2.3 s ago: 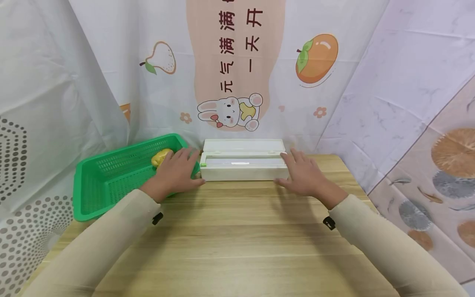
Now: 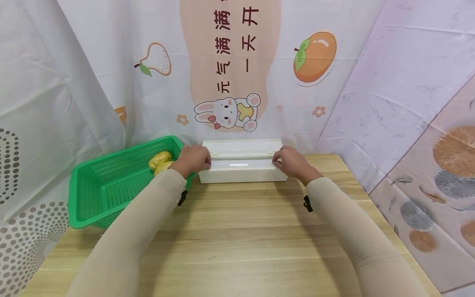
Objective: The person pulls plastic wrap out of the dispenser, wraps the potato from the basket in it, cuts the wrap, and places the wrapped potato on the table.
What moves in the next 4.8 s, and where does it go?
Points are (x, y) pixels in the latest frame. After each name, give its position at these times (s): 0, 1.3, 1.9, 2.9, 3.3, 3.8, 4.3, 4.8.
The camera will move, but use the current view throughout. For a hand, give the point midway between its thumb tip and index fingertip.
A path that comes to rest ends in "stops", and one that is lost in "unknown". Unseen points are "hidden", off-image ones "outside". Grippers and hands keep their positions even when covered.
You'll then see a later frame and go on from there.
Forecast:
clear plastic wrap sheet: (242, 163) (243, 159) (243, 160) (243, 158) (243, 158) (244, 154) stops
left hand: (206, 169) (206, 161) (204, 161) (203, 154) (202, 153) (201, 148) (200, 143) (199, 139)
right hand: (272, 164) (277, 157) (278, 161) (281, 153) (283, 149) (287, 145) (289, 141) (292, 138)

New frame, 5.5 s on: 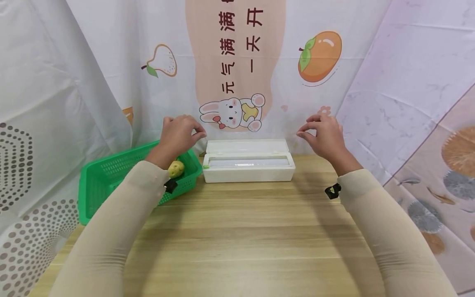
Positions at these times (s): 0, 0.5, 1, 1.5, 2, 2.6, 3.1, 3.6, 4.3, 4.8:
clear plastic wrap sheet: (249, 148) (250, 147) (250, 146) (250, 145) (252, 144) (252, 142) (253, 141) (254, 143) (256, 148) (257, 156)
left hand: (202, 135) (201, 134) (199, 132) (198, 128) (196, 126) (195, 123) (195, 122) (194, 124) (191, 137) (190, 156)
right hand: (300, 133) (301, 131) (305, 129) (308, 126) (312, 124) (316, 121) (320, 118) (326, 120) (335, 131) (339, 151)

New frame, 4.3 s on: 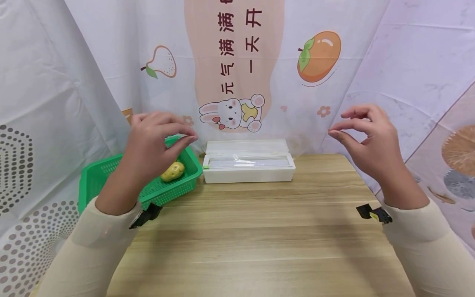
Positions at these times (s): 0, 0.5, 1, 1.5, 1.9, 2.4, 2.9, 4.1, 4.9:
clear plastic wrap sheet: (255, 148) (257, 157) (257, 176) (257, 197) (256, 206) (254, 213) stops
left hand: (191, 138) (190, 157) (191, 195) (194, 230) (200, 250) (203, 261) (205, 258) (204, 259) (196, 223)
right hand: (334, 131) (338, 151) (340, 187) (336, 219) (330, 241) (316, 254) (308, 253) (302, 251) (288, 224)

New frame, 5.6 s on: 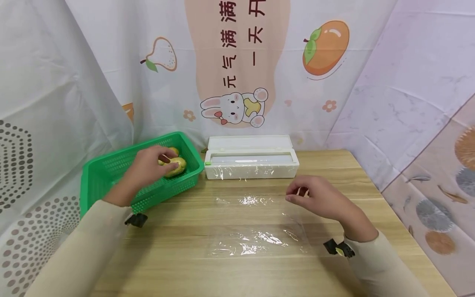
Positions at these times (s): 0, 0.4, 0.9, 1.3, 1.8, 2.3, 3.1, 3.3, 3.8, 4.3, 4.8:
yellow potato: (175, 167) (175, 167) (175, 167) (175, 167) (175, 167) (176, 168) (176, 162) (176, 156) (171, 133) (171, 135) (190, 155)
left hand: (174, 162) (169, 158) (168, 155) (168, 156) (169, 152) (172, 162) (171, 159) (170, 154) (164, 132) (161, 133) (184, 154)
right hand: (287, 201) (293, 215) (289, 221) stops

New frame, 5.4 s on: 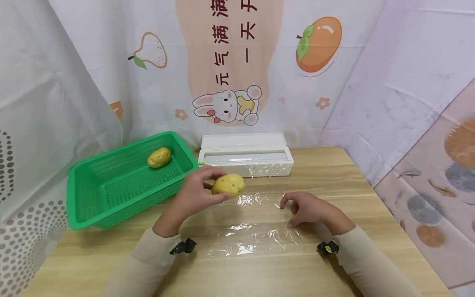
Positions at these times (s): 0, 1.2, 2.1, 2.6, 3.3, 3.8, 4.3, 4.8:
clear plastic wrap sheet: (249, 210) (249, 210) (249, 210) (249, 210) (251, 206) (250, 204) (249, 201) (249, 197)
yellow potato: (229, 186) (254, 226) (253, 223) (253, 223) (253, 223) (253, 223) (253, 223) (252, 219)
left hand: (227, 188) (254, 226) (248, 217) (218, 255) (208, 257) (209, 243) (210, 229) (209, 222)
right hand: (285, 220) (285, 219) (285, 218) (287, 236) (295, 250) (295, 235) (293, 228) (290, 222)

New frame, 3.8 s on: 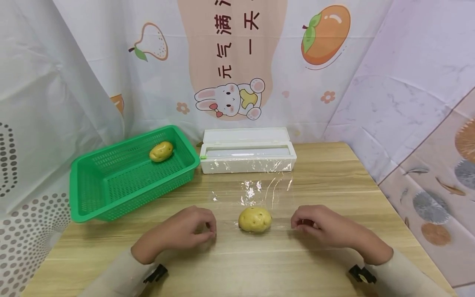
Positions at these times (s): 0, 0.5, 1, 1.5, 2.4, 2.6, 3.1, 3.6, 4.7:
clear plastic wrap sheet: (252, 200) (251, 197) (251, 193) (251, 190) (252, 189) (251, 189) (250, 190) (251, 190) (251, 194)
yellow potato: (255, 219) (255, 219) (254, 215) (253, 211) (254, 208) (253, 207) (253, 208) (253, 208) (253, 216)
left hand: (211, 239) (211, 225) (211, 218) (212, 210) (220, 211) (221, 210) (220, 214) (212, 220) (213, 225)
right hand: (297, 232) (295, 225) (292, 218) (291, 211) (284, 209) (283, 209) (288, 215) (286, 216) (287, 219)

